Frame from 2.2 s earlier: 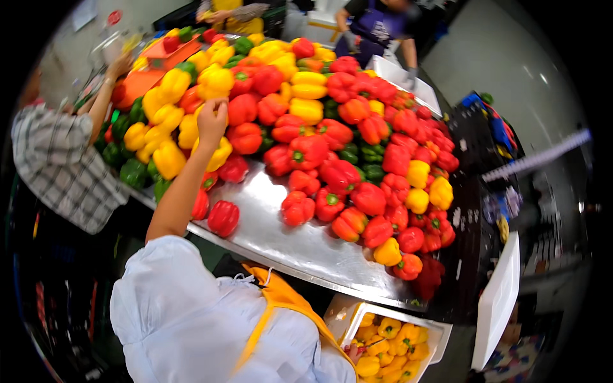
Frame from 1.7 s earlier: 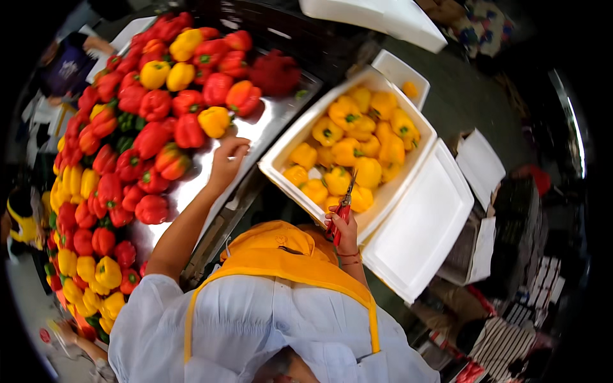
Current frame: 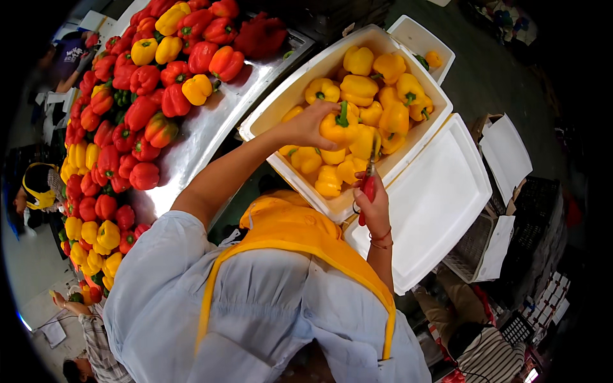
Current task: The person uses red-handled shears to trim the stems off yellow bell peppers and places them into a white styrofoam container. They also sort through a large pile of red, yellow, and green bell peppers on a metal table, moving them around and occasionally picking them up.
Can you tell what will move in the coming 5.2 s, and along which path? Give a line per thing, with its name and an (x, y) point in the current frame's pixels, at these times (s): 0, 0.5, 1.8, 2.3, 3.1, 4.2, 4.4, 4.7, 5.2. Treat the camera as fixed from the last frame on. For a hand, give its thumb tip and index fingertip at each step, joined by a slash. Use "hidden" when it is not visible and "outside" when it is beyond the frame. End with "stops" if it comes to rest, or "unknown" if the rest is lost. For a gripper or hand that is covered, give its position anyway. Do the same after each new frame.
red-handled shears: (369, 180) (350, 172) (352, 178) (342, 167) hidden hidden hidden hidden hidden
yellow bell pepper: (338, 126) (327, 138) (242, 128) (139, 204) (137, 204) (83, 282) (69, 268) (73, 242) hidden
left hand: (336, 139)/(342, 110) (321, 155)/(334, 123) (213, 129)/(246, 118) (130, 204)/(132, 207) (144, 202)/(128, 208) (77, 284)/(83, 291) (65, 268)/(67, 277) (73, 227)/(68, 232) (55, 210)/(57, 210)
right hand: (358, 190)/(363, 171) (344, 195)/(364, 168) (339, 189)/(348, 173) (333, 178)/(338, 168) (338, 170)/(344, 161) (270, 35)/(280, 28) (274, 36)/(285, 29) (299, 68)/(310, 61) (360, 168)/(370, 160)

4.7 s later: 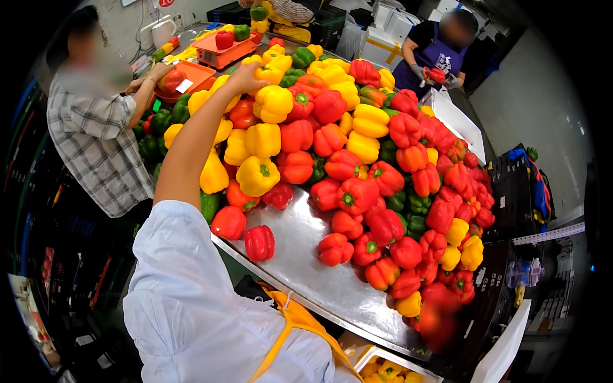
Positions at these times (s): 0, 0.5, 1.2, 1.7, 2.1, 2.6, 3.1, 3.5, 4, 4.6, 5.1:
yellow bell pepper: outside outside outside outside outside (374, 382) (373, 380) outside outside outside outside
left hand: (277, 82)/(270, 66) (321, 67)/(316, 66) outside outside outside (383, 371)/(378, 377) (381, 369)/(375, 374) (383, 373)/(380, 377) (386, 378)/(385, 382) (389, 381)/outside (395, 380)/outside
right hand: (408, 349)/(413, 352) outside outside outside outside outside outside outside outside outside outside

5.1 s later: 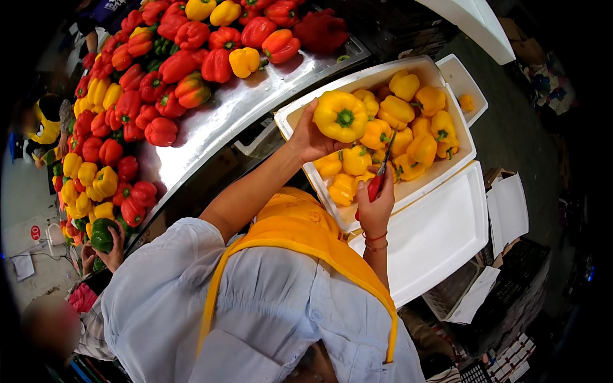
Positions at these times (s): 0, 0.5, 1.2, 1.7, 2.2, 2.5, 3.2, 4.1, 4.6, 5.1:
red-handled shears: (380, 172) (323, 151) (336, 163) (406, 230) (397, 185) (421, 149) hidden (379, 203) (437, 217) (438, 240)
yellow bell pepper: (340, 116) (350, 121) (343, 128) (464, 102) hidden hidden hidden hidden hidden (440, 89)
left hand: (314, 98)/(349, 104) (327, 111)/(353, 119) (330, 108)/(355, 118) (470, 87)/(465, 96) (365, 101)/(371, 107) (269, 139)/(279, 139) (205, 256)/(208, 254) (310, 234)/(310, 225) (409, 213)/(406, 193) (439, 235)/(446, 220)
right hand: (360, 184)/(380, 163) (327, 174)/(341, 138) (330, 189)/(349, 150) (383, 235)/(414, 217) (385, 189)/(388, 175) (417, 132)/(414, 128) (346, 132)/(348, 128) (375, 217)/(388, 195) (429, 229)/(437, 213) (437, 254)/(451, 227)

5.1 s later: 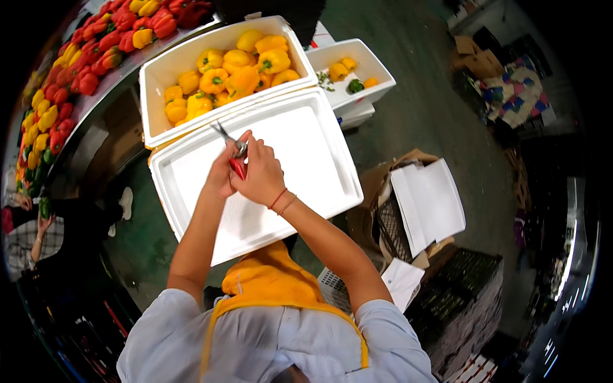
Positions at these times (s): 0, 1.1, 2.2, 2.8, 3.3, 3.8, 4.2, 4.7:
red-handled shears: (237, 153) (256, 207) (214, 241) (186, 283) (183, 359) (208, 372) (166, 346) (170, 341)
yellow bell pepper: (338, 71) (338, 71) (413, 76) (202, 125) (94, 286) (130, 300) (128, 283) (123, 274)
small white styrofoam box: (349, 77) (340, 74) (420, 109) (254, 163) (101, 286) (126, 296) (123, 282) (111, 268)
left hand: (230, 140)/(253, 135) (247, 203)/(239, 195) (219, 238)/(213, 226) (186, 285)/(183, 264) (176, 360)/(173, 354) (201, 372)/(202, 370) (163, 347)/(168, 344) (166, 341)/(168, 338)
right hand: (237, 172)/(256, 139) (359, 100)/(356, 105) (491, 145)/(482, 139) (396, 125)/(394, 123) (96, 236)/(96, 225) (127, 267)/(124, 260) (125, 262)/(120, 255) (156, 239)/(157, 238)

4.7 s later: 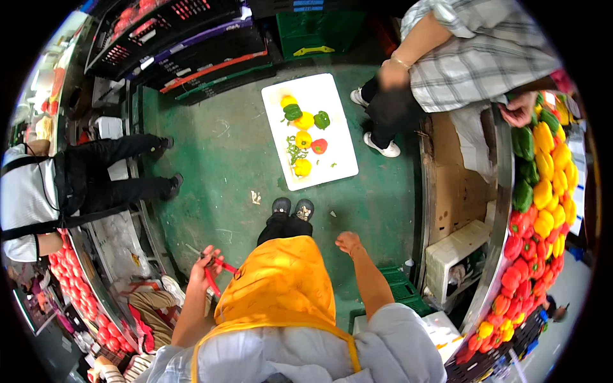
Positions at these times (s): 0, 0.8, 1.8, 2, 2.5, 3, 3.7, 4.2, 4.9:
red-handled shears: (210, 262) (340, 214) (462, 326) (467, 326) (458, 331) (450, 351) (418, 371) outside outside
yellow bell pepper: (430, 356) (430, 356) (430, 356) (430, 356) (430, 356) (430, 356) (430, 356) (425, 352) (429, 370)
left hand: (208, 254)/(210, 246) (353, 217)/(356, 204) (488, 288)/(482, 282) (491, 297)/(485, 297) (509, 274)/(509, 270) (494, 265)/(492, 260) (475, 347)/(476, 346) (422, 344)/(419, 356) (423, 372)/(425, 369)
right hand: (337, 236)/(336, 237) (371, 277)/(372, 272) (458, 325)/(461, 316) (460, 326)/(466, 322) (452, 334)/(458, 327) (447, 353)/(452, 345) (422, 370)/(421, 363) outside outside/(411, 377)

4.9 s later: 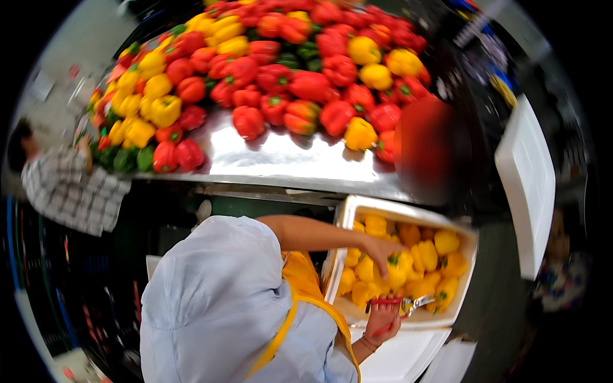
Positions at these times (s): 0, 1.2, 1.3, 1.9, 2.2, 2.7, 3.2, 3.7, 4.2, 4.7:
red-handled shears: (402, 305) (396, 298) (386, 299) (373, 291) (370, 293) (368, 305) (372, 301) (372, 241) (370, 220) (342, 206)
yellow bell pepper: (397, 263) (391, 247) (393, 249) (393, 258) (394, 263) (388, 254) (373, 226) (333, 218) (306, 152) (279, 121)
left hand: (383, 282)/(409, 259) (389, 227)/(403, 234) (389, 245)/(407, 232) (374, 272)/(410, 245) (376, 274)/(411, 253) (374, 268)/(399, 236) (371, 196)/(394, 228) (344, 180)/(358, 236) (288, 131)/(321, 144) (282, 137)/(271, 105)
right hand: (399, 317)/(399, 294) (374, 308)/(388, 287) (366, 309)/(384, 290) (358, 304)/(378, 296) (356, 301)/(373, 295) (359, 306)/(368, 302) (356, 304)/(370, 293) (349, 268)/(359, 227) (359, 240)/(356, 211) (329, 226)/(331, 202)

